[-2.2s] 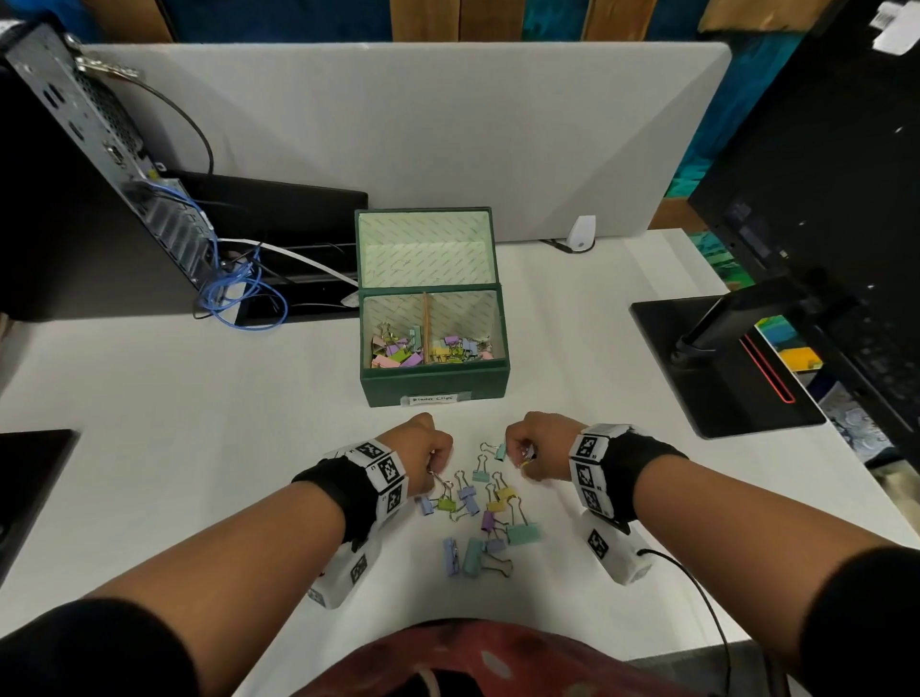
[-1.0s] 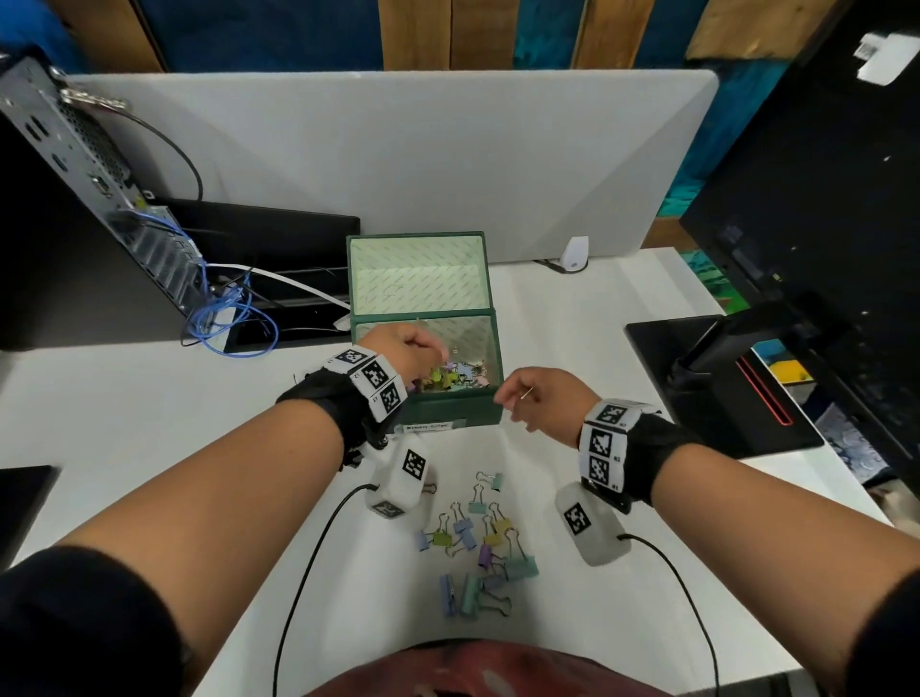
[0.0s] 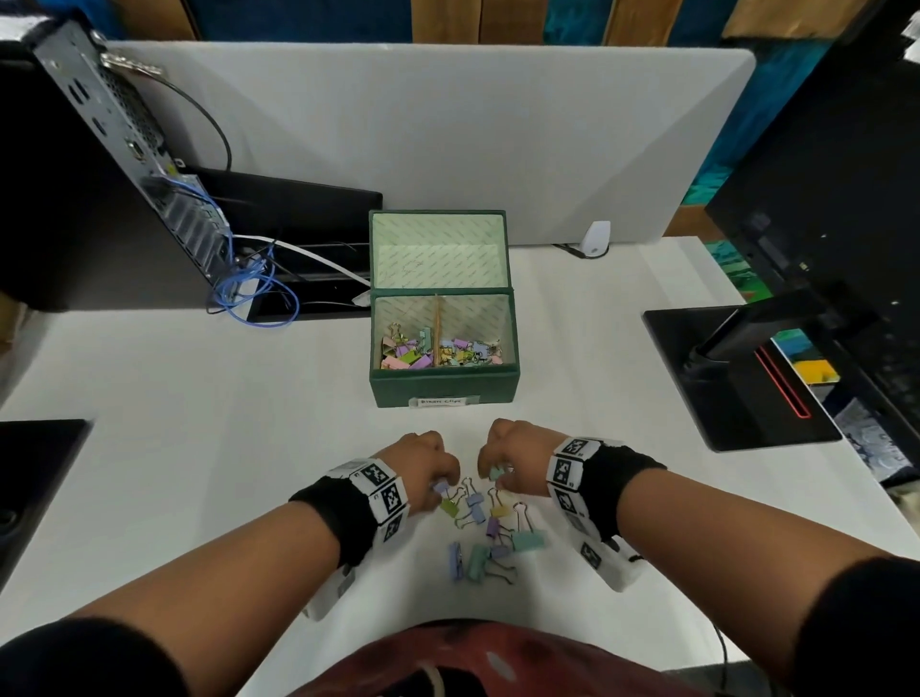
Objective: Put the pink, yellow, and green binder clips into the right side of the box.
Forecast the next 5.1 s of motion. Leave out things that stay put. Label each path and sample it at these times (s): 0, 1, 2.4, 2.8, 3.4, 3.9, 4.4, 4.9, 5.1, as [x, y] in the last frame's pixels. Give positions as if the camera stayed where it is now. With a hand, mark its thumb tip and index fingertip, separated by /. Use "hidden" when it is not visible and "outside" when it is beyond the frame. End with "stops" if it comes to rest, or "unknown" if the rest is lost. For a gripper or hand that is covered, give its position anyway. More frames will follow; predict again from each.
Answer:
small mint binder clip: [497, 471] hidden [531, 442] [532, 448] [520, 479] hidden hidden hidden hidden
small lime green binder clip: [450, 507] [448, 478] [449, 473] [446, 468] hidden hidden hidden [452, 327] [471, 340]
small yellow binder clip: [506, 490] [506, 490] [506, 490] [506, 490] [506, 490] [521, 479] hidden hidden hidden
left hand: [442, 496]/[457, 477] [434, 468]/[435, 453] [442, 475]/[460, 453] [439, 476]/[457, 471] [459, 497]/[486, 486] [445, 496]/[452, 488] [440, 496]/[458, 470] [457, 340]/[464, 322] [476, 353]/[479, 335]
right hand: [496, 483]/[479, 472] [521, 468]/[511, 459] [517, 389]/[520, 381] [526, 462]/[517, 446] [517, 497]/[498, 479] [531, 485]/[532, 474] [492, 351]/[488, 327] [509, 473]/[491, 461] [507, 511]/[477, 492]

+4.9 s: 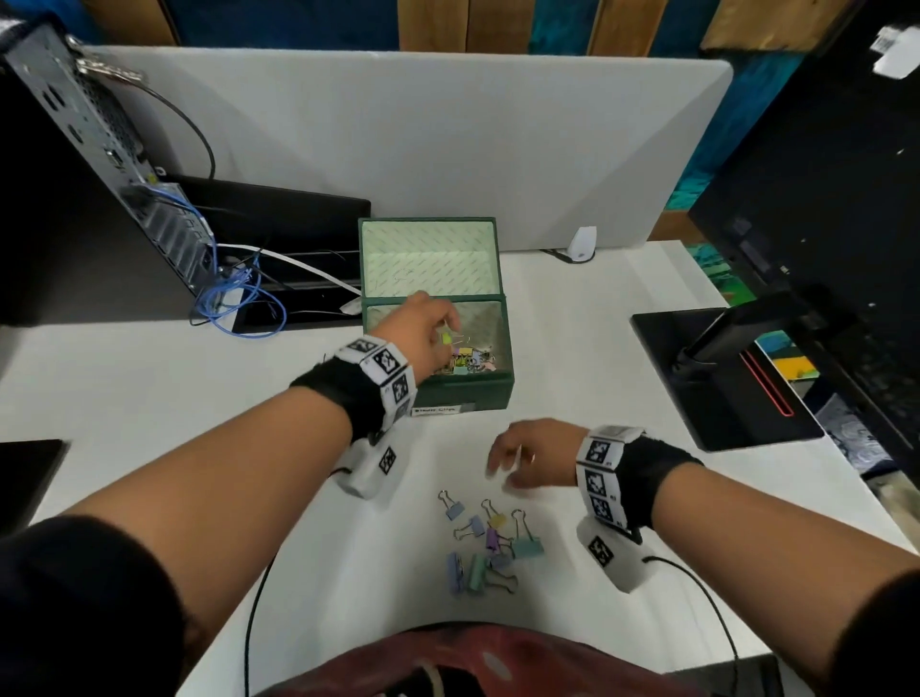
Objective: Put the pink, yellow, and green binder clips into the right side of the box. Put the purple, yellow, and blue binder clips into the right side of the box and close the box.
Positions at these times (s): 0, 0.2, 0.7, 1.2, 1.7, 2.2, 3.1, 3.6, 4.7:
large mint binder clip: [526, 546] [526, 546] [526, 546] [526, 546] [526, 546] [526, 546] [526, 546] [526, 546] [579, 516]
small lime green binder clip: [447, 336] [466, 349] hidden hidden hidden hidden hidden hidden hidden
small yellow binder clip: [497, 520] [497, 520] [502, 512] [495, 528] [500, 520] [505, 513] [522, 371] [469, 351] hidden
small purple binder clip: [492, 539] [492, 539] [492, 539] [498, 521] [504, 504] hidden hidden hidden hidden
small blue binder clip: [454, 510] [454, 510] [458, 511] [479, 518] [469, 488] [448, 482] [436, 400] [443, 342] hidden
left hand: [453, 349]/[459, 330] [472, 361]/[474, 343] [454, 525]/[459, 496] [481, 528]/[473, 501] [467, 503]/[477, 471] [451, 498]/[454, 471] [440, 408]/[445, 393] [450, 348]/[449, 334] [471, 608]/[508, 537]
right hand: [508, 480]/[488, 470] [506, 519]/[475, 501] [510, 522]/[490, 499] [499, 541]/[499, 519] [508, 511]/[490, 502] [515, 505]/[488, 508] [519, 389]/[518, 377] [510, 354]/[494, 321] [569, 532]/[549, 494]

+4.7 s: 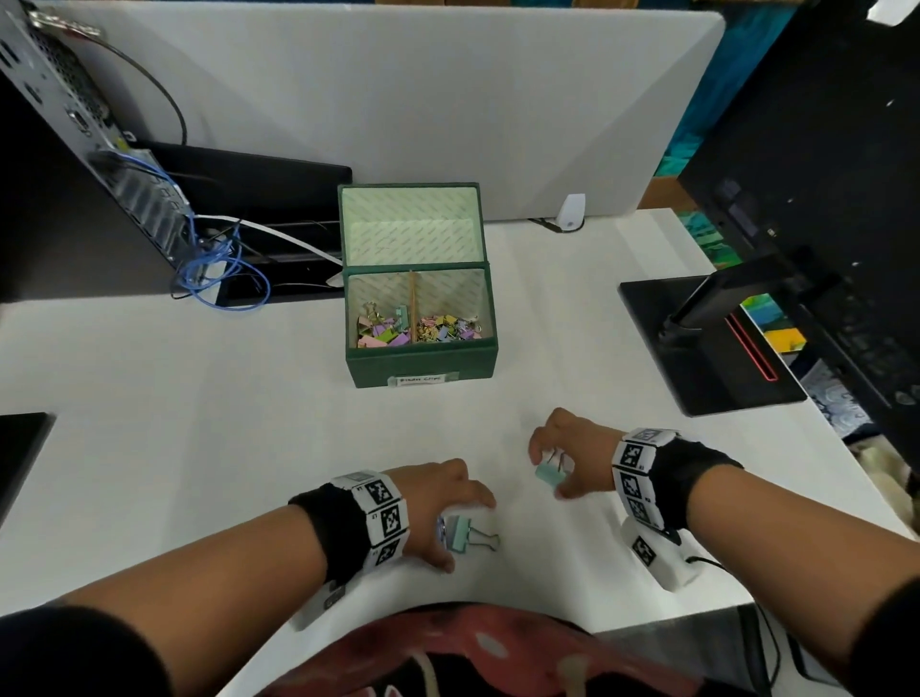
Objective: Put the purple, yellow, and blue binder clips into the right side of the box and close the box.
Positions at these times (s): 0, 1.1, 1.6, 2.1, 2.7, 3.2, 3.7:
large mint binder clip: [460, 535] [386, 293] [385, 320] [385, 320] [385, 320] [385, 320] hidden
large mint binder clip: [552, 471] [477, 284] [431, 184] [317, 242] hidden hidden hidden
left hand: [454, 567]/[492, 500] [390, 310]/[386, 276] [365, 332]/[367, 280] [363, 343]/[363, 282] [369, 340]/[361, 280] [382, 327]/[334, 274] [352, 305]/[350, 299]
right hand: [551, 494]/[533, 459] [486, 343]/[507, 327] [463, 296]/[482, 274] [372, 307]/[383, 271] [445, 194]/[472, 242] [466, 180]/[462, 190] [461, 328]/[459, 279]

